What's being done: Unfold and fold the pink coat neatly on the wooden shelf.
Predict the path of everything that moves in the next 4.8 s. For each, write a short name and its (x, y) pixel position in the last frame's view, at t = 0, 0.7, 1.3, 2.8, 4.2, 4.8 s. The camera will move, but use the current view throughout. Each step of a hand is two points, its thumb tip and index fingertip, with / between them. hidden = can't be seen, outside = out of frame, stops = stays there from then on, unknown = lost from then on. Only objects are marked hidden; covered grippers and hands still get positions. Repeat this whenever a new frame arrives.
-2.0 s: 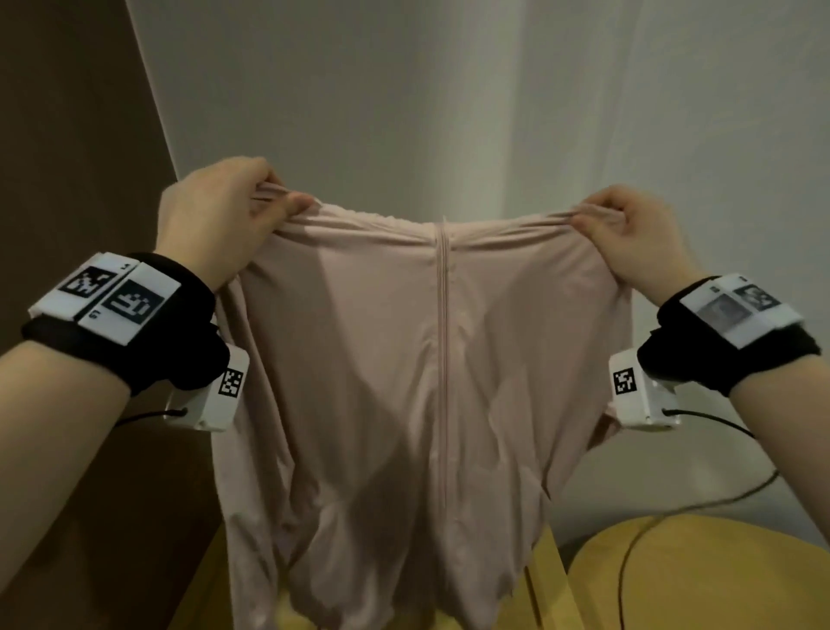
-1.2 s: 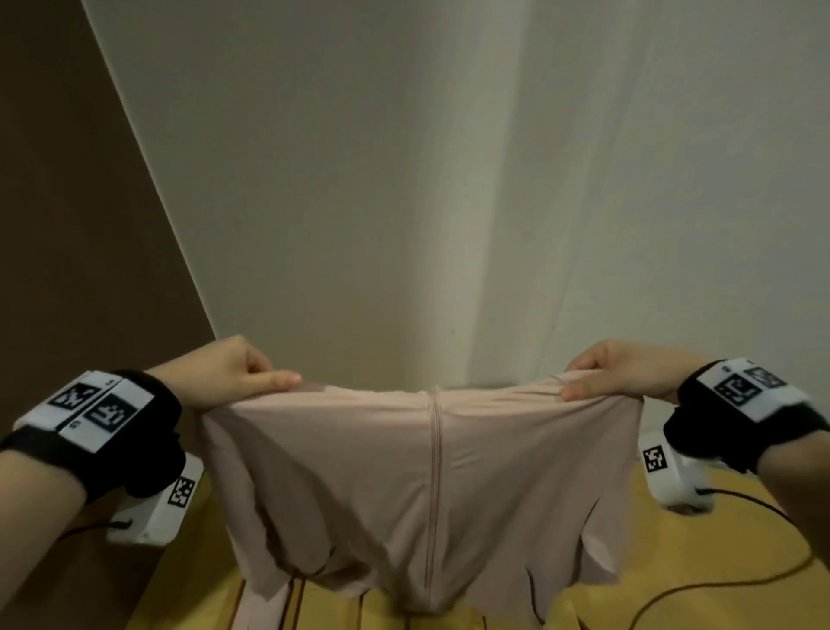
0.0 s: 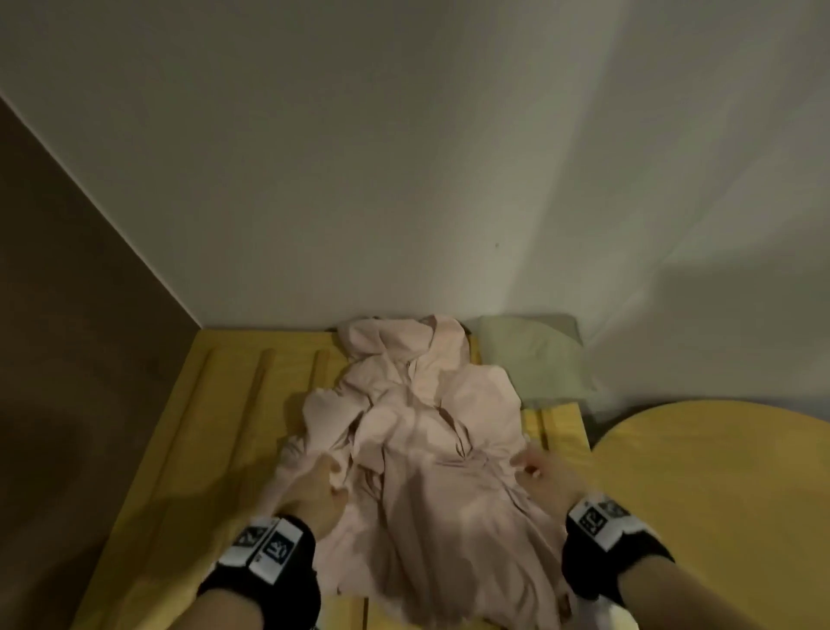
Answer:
pink hooded coat: (421, 468) (415, 483) (409, 498) (402, 541) (401, 557) (403, 534)
left hand: (344, 485)/(338, 466) (329, 556)/(324, 573) (294, 603)/outside outside outside outside
right hand: (515, 467)/(511, 458) (558, 555)/(554, 556) outside/(524, 612) outside outside outside

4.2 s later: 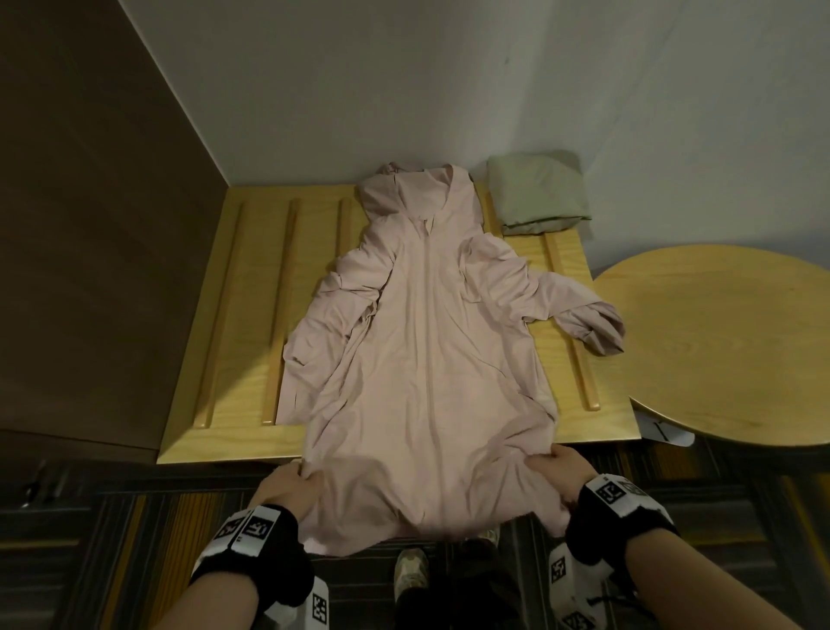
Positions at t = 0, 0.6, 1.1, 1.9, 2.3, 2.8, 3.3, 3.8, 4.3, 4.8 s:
pink hooded coat: (429, 357) (430, 341) (430, 341) (425, 328) (411, 315) (411, 319) (415, 318) (410, 313) (420, 304) (416, 322)
left hand: (317, 467)/(307, 473) (358, 412)/(357, 396) (339, 317)/(338, 313) (266, 301)/(265, 305) (175, 270)/(184, 274) (220, 313)/(215, 306) (325, 254)/(327, 244) (299, 244)/(292, 250) (420, 297)/(424, 259) (460, 338)/(467, 294)
right hand: (527, 458)/(530, 462) (501, 395)/(491, 392) (477, 313)/(465, 301) (414, 331)/(407, 288) (412, 323)/(407, 285) (409, 316)/(408, 281) (412, 318)/(407, 284) (419, 324)/(407, 285) (425, 301)/(427, 287) (566, 309)/(572, 294)

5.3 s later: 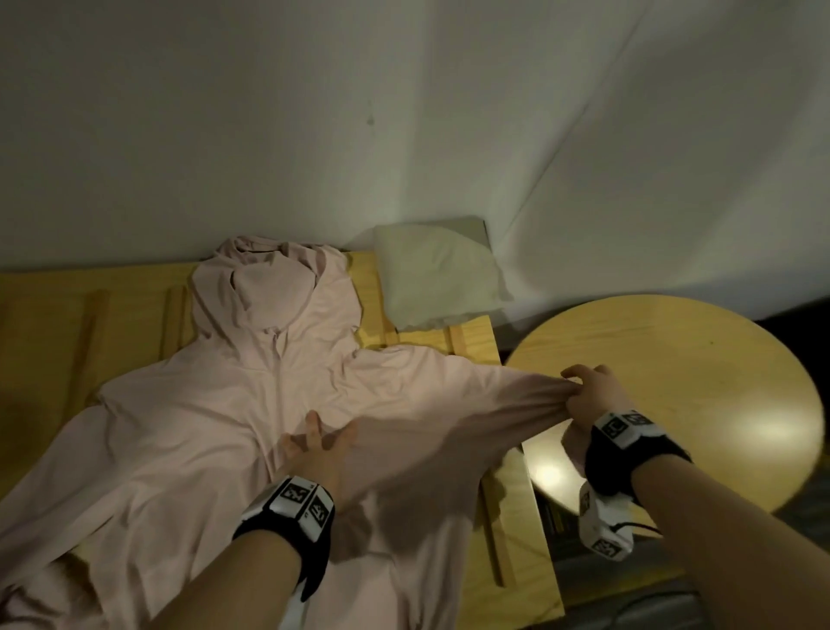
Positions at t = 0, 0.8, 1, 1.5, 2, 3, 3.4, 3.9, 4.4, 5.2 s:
pink hooded coat: (285, 474) (294, 465) (295, 469) (314, 476) (310, 477) (309, 467) (300, 464) (300, 464) (284, 445) (266, 399)
left hand: (351, 498)/(354, 423) (358, 469)/(359, 409) (368, 482)/(361, 405) (367, 481)/(360, 404) (368, 481)/(361, 404) (375, 480)/(363, 408) (369, 463)/(368, 406) (261, 377)/(245, 344) (213, 325)/(201, 305) (242, 275)/(227, 280)
right hand: (577, 392)/(563, 379) (559, 400)/(566, 391) (576, 411)/(596, 431) (611, 416)/(633, 431) (636, 434)/(627, 410) (655, 455)/(681, 435) (518, 429)/(518, 394) (380, 380)/(370, 350) (342, 307)/(346, 279) (296, 250)/(309, 256)

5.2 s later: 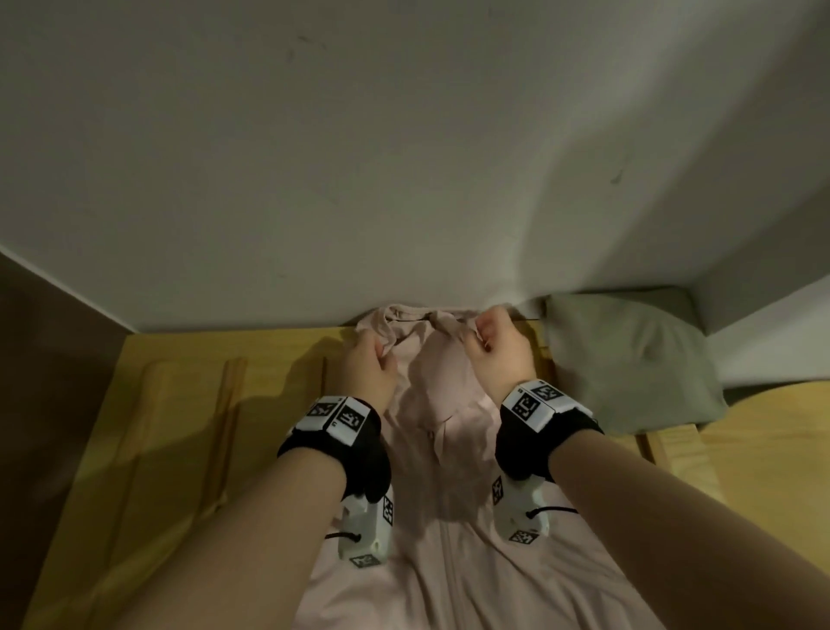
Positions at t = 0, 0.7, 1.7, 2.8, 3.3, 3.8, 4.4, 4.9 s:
pink hooded coat: (441, 533) (436, 525) (446, 548) (463, 597) outside outside outside outside
left hand: (391, 349)/(381, 358) (379, 355)/(362, 339) (407, 340)/(383, 303) (443, 534)/(454, 485) outside outside/(410, 621) outside outside
right hand: (459, 324)/(476, 333) (459, 361)/(465, 343) (444, 359)/(470, 320) (492, 501)/(497, 486) outside/(507, 628) outside outside outside

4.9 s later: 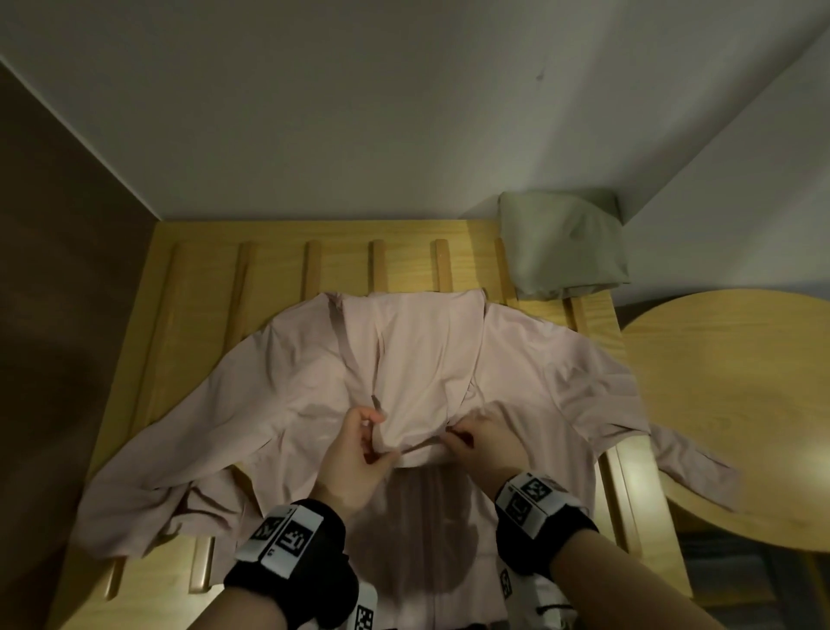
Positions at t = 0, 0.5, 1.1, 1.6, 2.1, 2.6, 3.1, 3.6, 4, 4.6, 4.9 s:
pink hooded coat: (415, 461) (416, 462) (423, 469) (415, 467) (416, 462) (428, 470) (424, 479) (424, 469) (420, 470) (416, 445) (410, 425)
left hand: (398, 456)/(384, 423) (393, 449)/(374, 415) (396, 450)/(382, 451) (386, 472)/(373, 464) (376, 458)/(370, 458) (403, 495)/(392, 490) (409, 472)/(389, 457) (376, 399)/(384, 409) (341, 394)/(341, 401) (302, 331)/(301, 333) (270, 294)/(262, 294)
right hand: (440, 430)/(447, 441) (446, 429)/(455, 435) (472, 456)/(474, 443) (430, 436)/(439, 433) (432, 413)/(442, 416) (461, 483)/(487, 479) (450, 464)/(469, 466) (460, 420)/(474, 364) (493, 385)/(499, 407) (510, 324)/(519, 328) (509, 303)/(507, 318)

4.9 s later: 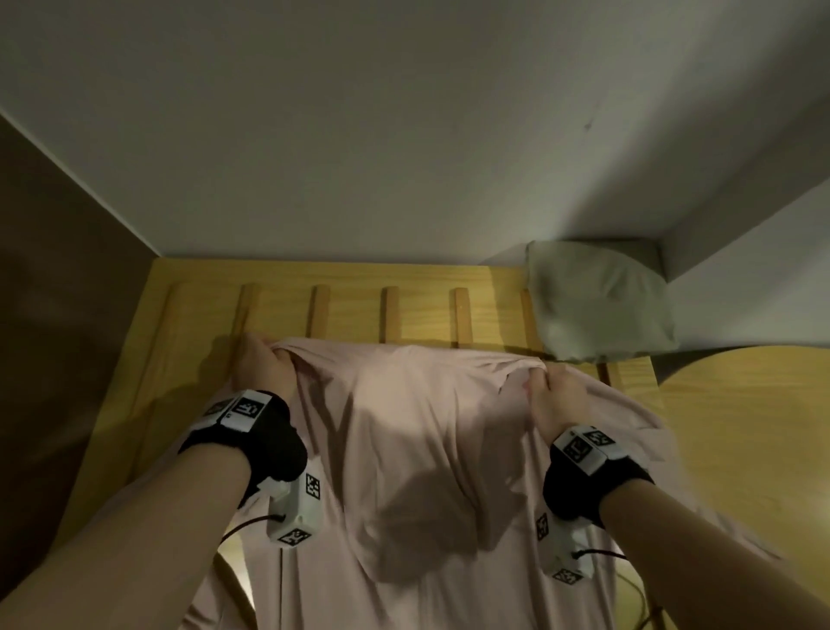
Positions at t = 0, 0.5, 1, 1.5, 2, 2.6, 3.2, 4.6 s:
pink hooded coat: (421, 507) (414, 508) (422, 508) (413, 515) (413, 519) (397, 566) (418, 570) (430, 558)
left hand: (271, 346)/(262, 343) (262, 413)/(255, 368) (130, 519)/(127, 475) (115, 524)/(111, 539) (169, 568)/(141, 581) (116, 525)/(117, 588) (205, 522)/(243, 559) (322, 558)/(308, 574)
right hand: (539, 366)/(535, 382) (497, 398)/(493, 389) (338, 492)/(312, 448) (250, 541)/(224, 495) (197, 517)/(190, 509) outside/(110, 621) (302, 556)/(277, 569) (352, 541)/(348, 522)

